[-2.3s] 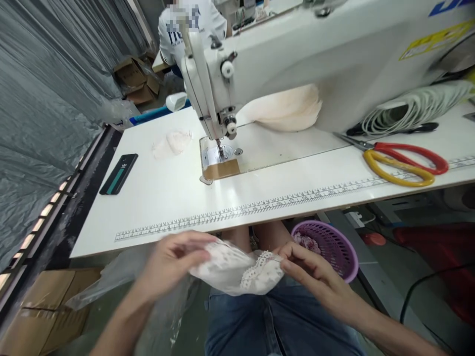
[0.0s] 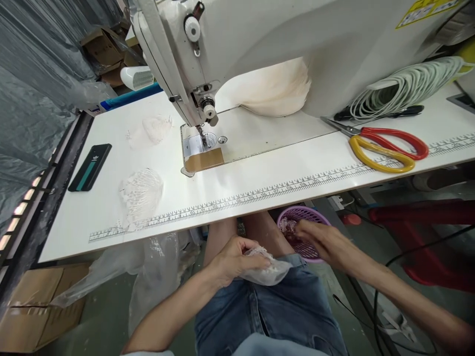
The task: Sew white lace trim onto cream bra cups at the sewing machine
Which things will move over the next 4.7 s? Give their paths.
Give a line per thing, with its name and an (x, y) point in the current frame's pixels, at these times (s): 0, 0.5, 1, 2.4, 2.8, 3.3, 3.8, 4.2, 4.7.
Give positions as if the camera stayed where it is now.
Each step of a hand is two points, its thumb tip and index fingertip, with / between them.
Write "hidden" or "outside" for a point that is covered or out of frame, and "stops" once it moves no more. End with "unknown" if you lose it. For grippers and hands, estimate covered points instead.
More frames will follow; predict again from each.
white lace bra cup piece: (266, 268) (268, 263) (270, 262) (268, 263) (269, 264) (278, 271) (276, 275) (282, 277) (278, 274)
left hand: (278, 264)/(270, 266) (287, 261)/(275, 265) (287, 261)/(280, 264) (284, 262)/(272, 262) (284, 262)/(273, 263) (285, 280)/(275, 275) (285, 274)/(275, 275) (272, 288)/(266, 283) (285, 279)/(268, 278)
right hand: (301, 236)/(300, 243) (278, 255)/(271, 258) (325, 239)/(317, 242) (280, 258)/(284, 262) (279, 258)/(277, 251) (278, 269)/(286, 275) (283, 266)/(287, 274) (279, 268)/(292, 277) (277, 267)/(289, 278)

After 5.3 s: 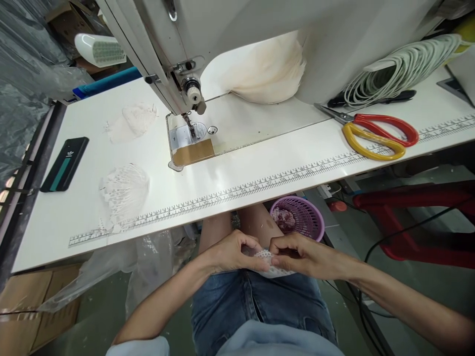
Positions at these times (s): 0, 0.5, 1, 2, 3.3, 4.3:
white lace bra cup piece: (270, 264) (228, 260) (185, 169) (178, 154) (183, 150) (188, 144)
left hand: (276, 271)/(265, 268) (230, 245)/(218, 250) (193, 149)/(181, 149) unknown
right hand: (271, 262)/(282, 268) (235, 243)/(253, 249) (211, 134)/(213, 144) (210, 140)/(197, 146) (211, 137)/(195, 140) (208, 132)/(199, 137)

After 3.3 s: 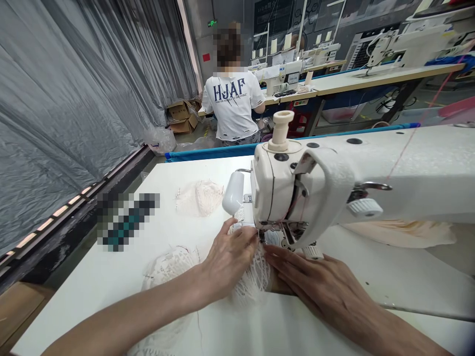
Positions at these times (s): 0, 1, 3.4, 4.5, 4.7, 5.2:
white lace bra cup piece: (251, 269) (257, 261) hidden hidden hidden hidden
white lace bra cup piece: (169, 277) (169, 277) outside hidden hidden hidden
left hand: (243, 246)/(253, 257) (260, 256)/(257, 263) unknown

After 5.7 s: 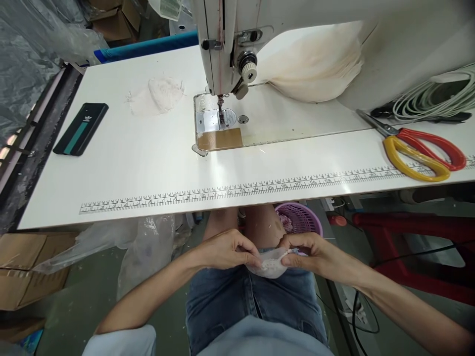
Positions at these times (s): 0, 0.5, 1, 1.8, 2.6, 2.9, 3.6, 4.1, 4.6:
left hand: (264, 270)/(266, 268) (268, 268)/(268, 262) (255, 272)/(257, 269) (263, 279)/(259, 271) (264, 271)/(252, 270) (265, 270)/(251, 268) (259, 271)/(260, 263) (256, 261)/(257, 262) (268, 271)/(268, 261)
right hand: (279, 261)/(279, 264) (275, 266)/(274, 266) (274, 267)/(272, 269) (267, 267)/(270, 273) (265, 268)/(269, 271) (264, 262)/(269, 267) (273, 259)/(276, 261) (277, 256)/(278, 260) (273, 258)/(277, 263)

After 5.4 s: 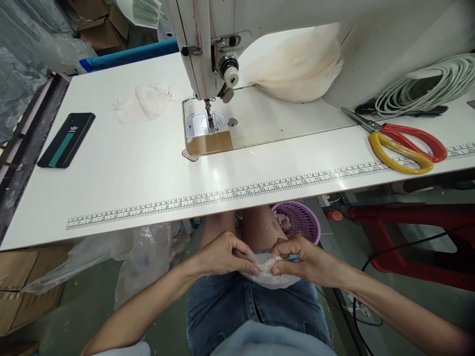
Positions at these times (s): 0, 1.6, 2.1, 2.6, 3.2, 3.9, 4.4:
white lace bra cup piece: hidden hidden (300, 219) (376, 128) stops
white lace bra cup piece: (269, 271) (262, 278) (272, 264) (283, 248) (294, 267) (270, 259) (268, 261)
left hand: (266, 276)/(262, 269) (276, 268)/(256, 266) unknown
right hand: (270, 272)/(275, 276) (287, 254)/(289, 258) (355, 147)/(367, 154) (281, 293)/(282, 251) (316, 253)/(312, 272) (292, 252)/(284, 245) (293, 248)/(285, 250)

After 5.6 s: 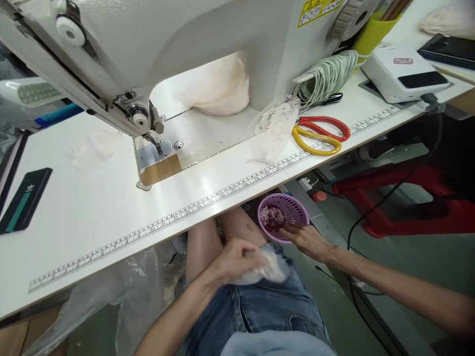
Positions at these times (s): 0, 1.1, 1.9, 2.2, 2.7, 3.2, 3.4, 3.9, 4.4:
white lace bra cup piece: (266, 265) (250, 250) (247, 250) (249, 252) (252, 250) (247, 268) (248, 266) (248, 261) (251, 257)
left hand: (276, 262)/(266, 266) (246, 251)/(254, 247) (252, 252)/(256, 255) (249, 251)/(256, 250) (251, 244)/(257, 247) (257, 259)/(249, 258) (258, 259)/(250, 259) (263, 256)/(255, 259) (264, 253)/(254, 257)

